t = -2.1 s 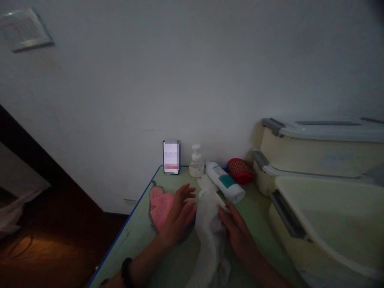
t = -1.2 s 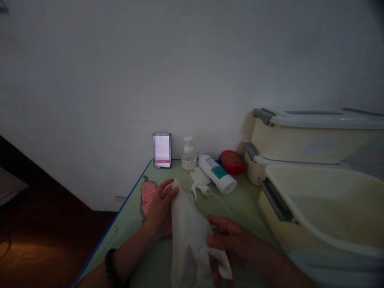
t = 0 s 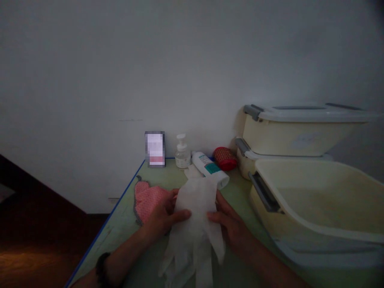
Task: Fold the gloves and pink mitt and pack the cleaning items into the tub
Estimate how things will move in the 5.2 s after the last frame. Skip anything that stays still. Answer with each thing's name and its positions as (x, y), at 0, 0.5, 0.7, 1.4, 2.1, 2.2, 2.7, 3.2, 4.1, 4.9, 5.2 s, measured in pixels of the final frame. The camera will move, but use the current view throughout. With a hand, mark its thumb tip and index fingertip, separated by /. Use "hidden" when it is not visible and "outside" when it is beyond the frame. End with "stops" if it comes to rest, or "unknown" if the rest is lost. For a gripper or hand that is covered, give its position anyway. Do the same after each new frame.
white latex gloves: (194, 226) (197, 231) (196, 228) (206, 225) (215, 222) (214, 222) (215, 225) (215, 221) (219, 223) stops
left hand: (190, 213)/(189, 196) (186, 210)/(185, 189) (186, 205)/(186, 193) (190, 195)/(189, 186) (208, 197)/(209, 187) (206, 195)/(208, 189) (204, 190)/(202, 189) (194, 180)/(194, 177) (202, 188)/(201, 181) (165, 172)/(164, 166) (164, 170)/(163, 164)
right hand: (207, 215)/(204, 186) (210, 208)/(201, 189) (206, 206)/(201, 189) (219, 201)/(211, 180) (217, 193)/(211, 185) (215, 202)/(208, 187) (216, 198)/(207, 186) (210, 215)/(205, 201) (213, 205)/(205, 196) stops

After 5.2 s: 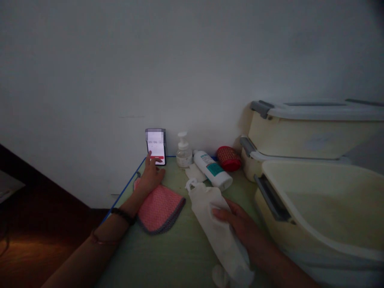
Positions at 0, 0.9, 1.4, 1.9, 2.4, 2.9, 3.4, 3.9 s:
white latex gloves: (220, 230) (228, 236) (225, 237) (223, 243) (224, 237) (224, 241) (224, 241) (222, 235)
left hand: (164, 169)/(163, 163) (202, 188)/(217, 202) (202, 196)/(202, 179) (207, 200)/(203, 193) (208, 202)/(203, 191) (204, 198)/(201, 196) (206, 199)/(200, 194) (199, 185)/(194, 187)
right hand: (213, 209)/(207, 200) (221, 209)/(214, 205) (225, 200)/(218, 224) (206, 223)/(215, 194) (224, 201)/(223, 194) (223, 198)/(220, 195) (223, 199)/(224, 195) (217, 202)/(212, 192)

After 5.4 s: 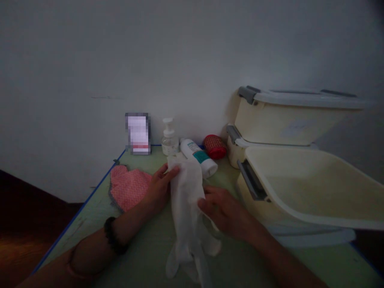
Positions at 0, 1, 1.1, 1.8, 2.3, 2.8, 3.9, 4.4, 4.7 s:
white latex gloves: (188, 213) (189, 226) (189, 226) (193, 224) stops
left hand: (180, 169)/(180, 162) (187, 194)/(187, 189) (185, 190)/(186, 190) (188, 184)/(190, 180) (185, 177)/(185, 174) (188, 182)/(185, 180) (189, 181)/(185, 178) (193, 190)/(187, 182) (192, 189)/(188, 187)
right hand: (197, 202)/(205, 220) (206, 184)/(210, 184) (207, 185)/(211, 186) (207, 188)/(213, 189) (207, 189)/(210, 188) (207, 190)/(209, 188) (207, 188)/(209, 186) (200, 199)/(203, 191) (200, 195)/(205, 190)

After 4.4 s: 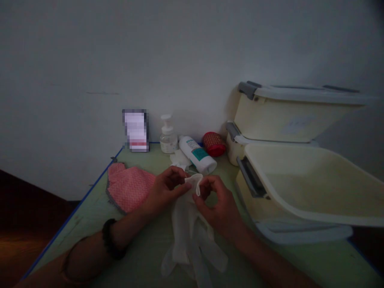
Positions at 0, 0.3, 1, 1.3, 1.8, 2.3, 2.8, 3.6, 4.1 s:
white latex gloves: (189, 221) (190, 221) (189, 220) (187, 216) (146, 148) (183, 178) (161, 189) (167, 187) (165, 189)
left hand: (192, 187)/(185, 179) (191, 186)/(187, 184) (193, 190)/(187, 181) (186, 173)/(181, 174) (156, 90)/(148, 79) (188, 154)/(191, 149) (172, 160)/(177, 153) (166, 151)/(165, 147) (153, 153)/(168, 149)
right hand: (198, 197)/(202, 189) (199, 193)/(204, 187) (199, 193)/(191, 182) (204, 190)/(203, 174) (166, 115)/(163, 118) (198, 143)/(181, 123) (191, 155)/(189, 158) (193, 150)/(185, 160) (192, 158)/(190, 161)

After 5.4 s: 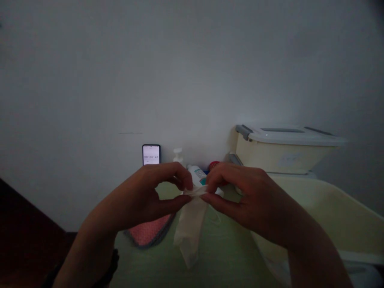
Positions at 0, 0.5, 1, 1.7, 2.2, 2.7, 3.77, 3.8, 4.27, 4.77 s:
white latex gloves: (191, 222) (189, 218) (215, 190) (223, 184) (221, 181) (184, 170) (184, 165) (184, 166) (183, 165) (219, 179)
left hand: (188, 199)/(190, 192) (193, 189)/(195, 186) (213, 208)/(213, 185) (194, 234)/(203, 188) (197, 222)/(198, 207) (164, 200)/(167, 191) (166, 193)/(165, 193) (167, 193)/(166, 193) (176, 200)/(178, 152) (209, 202)/(205, 194)
right hand: (206, 197)/(210, 197) (203, 195)/(201, 184) (230, 153)/(232, 147) (256, 139)/(262, 134) (252, 141)/(257, 135) (200, 135)/(205, 133) (199, 133)/(205, 132) (199, 133)/(205, 132) (184, 151)/(183, 136) (235, 148)/(239, 133)

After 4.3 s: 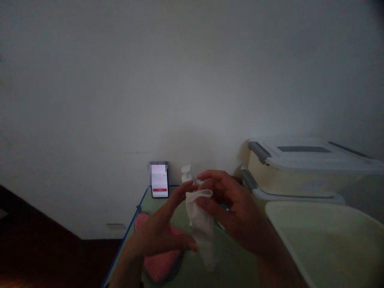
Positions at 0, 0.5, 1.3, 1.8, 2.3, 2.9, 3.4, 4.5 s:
white latex gloves: (202, 225) (242, 234) (265, 236) (261, 230) (260, 229) (258, 235) (257, 239) (270, 243)
left hand: (194, 252)/(190, 185) (230, 254)/(223, 237) (252, 254)/(244, 240) (235, 244)/(233, 240) (230, 243)/(229, 240) (248, 265)/(239, 229) (249, 249)/(234, 223) (247, 247)/(237, 233)
right hand: (201, 202)/(199, 181) (263, 206)/(266, 185) (290, 217)/(291, 192) (301, 203)/(305, 180) (301, 202)/(301, 184) (270, 215)/(273, 190) (269, 213)/(273, 190) (268, 207)/(264, 201)

